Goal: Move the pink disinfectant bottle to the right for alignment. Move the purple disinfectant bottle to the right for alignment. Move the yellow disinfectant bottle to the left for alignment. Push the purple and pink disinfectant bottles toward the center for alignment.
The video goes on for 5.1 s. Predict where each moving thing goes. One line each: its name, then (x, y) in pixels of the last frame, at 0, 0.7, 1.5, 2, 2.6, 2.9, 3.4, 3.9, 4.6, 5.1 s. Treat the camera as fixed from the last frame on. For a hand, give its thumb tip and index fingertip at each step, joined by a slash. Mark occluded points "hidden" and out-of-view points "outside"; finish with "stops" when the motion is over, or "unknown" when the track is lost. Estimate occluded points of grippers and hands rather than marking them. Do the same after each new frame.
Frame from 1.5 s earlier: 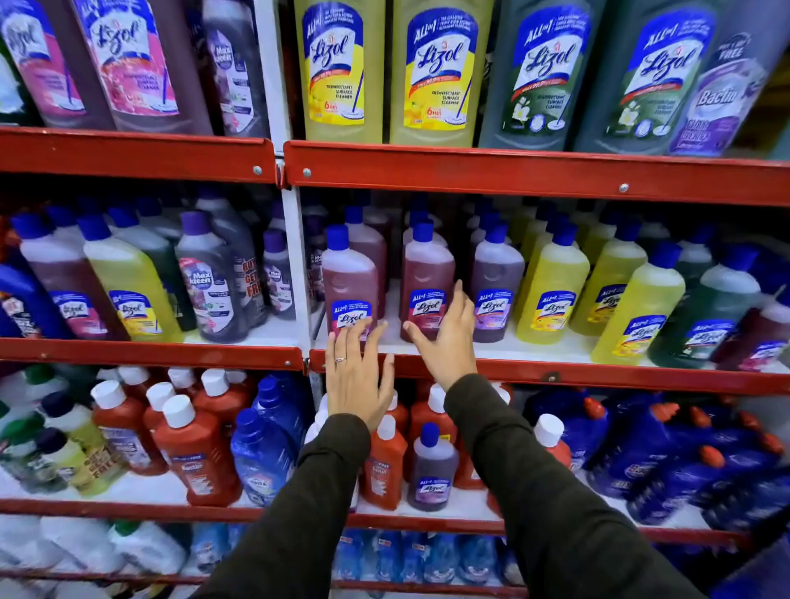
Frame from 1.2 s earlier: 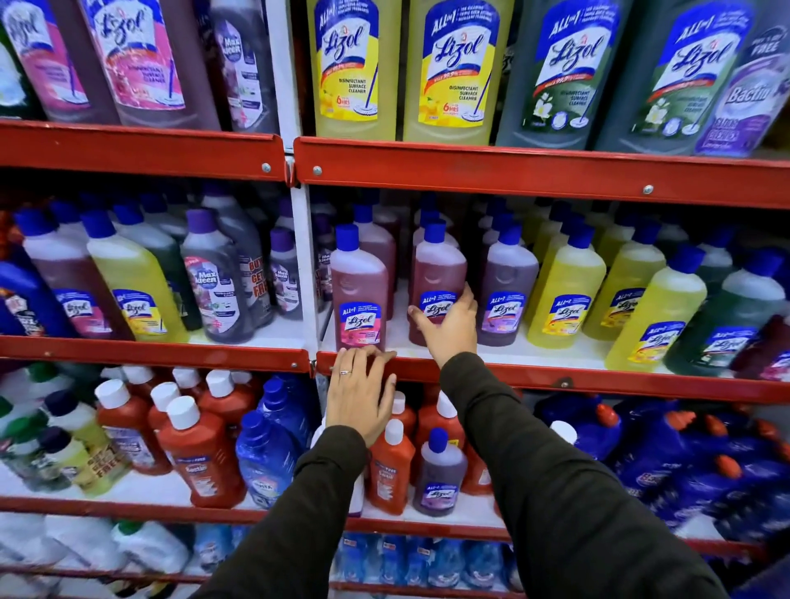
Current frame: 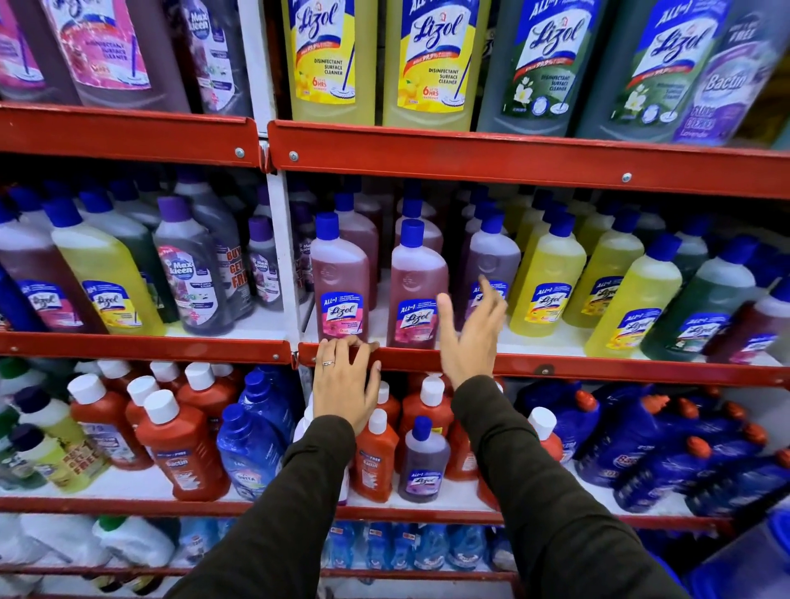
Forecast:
purple Lizol bottle with blue cap: (489, 274) (490, 280) (494, 292) (494, 292) (494, 292) (494, 292) (494, 292) (494, 292) (498, 291) (502, 292)
yellow Lizol bottle with blue cap: (549, 278) (549, 278) (549, 278) (550, 271) (561, 289) (563, 291) stops
left hand: (372, 365)/(363, 353) (377, 368)/(364, 350) (372, 366)/(361, 352) (369, 374)/(362, 352) (367, 371)/(360, 353) (429, 363)/(419, 335) (569, 306)/(538, 295) (568, 312)/(536, 295) (497, 300)/(474, 278) (493, 308)/(477, 283)
right hand: (441, 294)/(483, 280) (457, 302)/(512, 288) (531, 290)/(573, 282) (514, 302)/(572, 297) (525, 320)/(585, 309) (556, 308)/(589, 304) (609, 302)/(571, 301) (598, 314)/(583, 303) (531, 308)/(524, 290) (533, 314)/(530, 296)

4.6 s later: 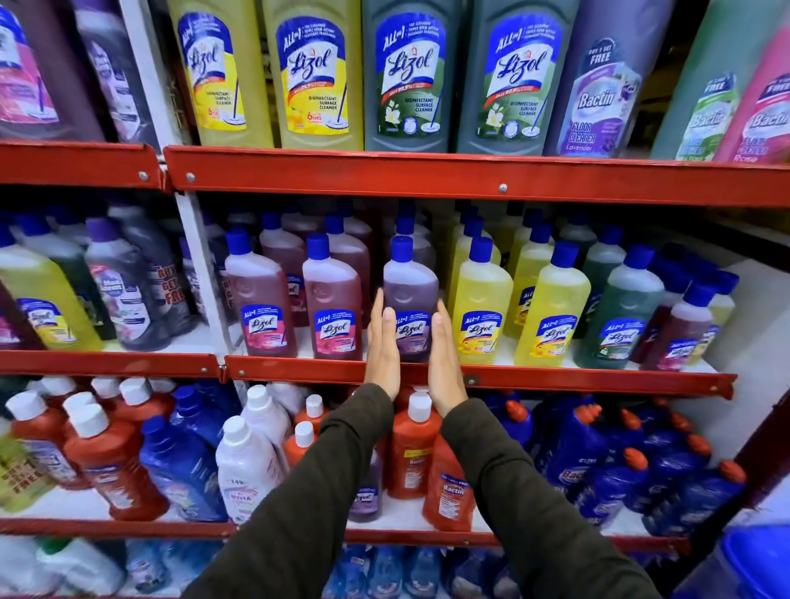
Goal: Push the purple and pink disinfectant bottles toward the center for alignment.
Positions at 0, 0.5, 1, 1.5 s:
left hand: (392, 307)/(383, 288) (393, 315)/(386, 293) (311, 302)/(297, 288) (310, 306)/(308, 290)
right hand: (431, 314)/(437, 299) (436, 321)/(442, 305) (367, 319)/(368, 306) (349, 310)/(359, 303)

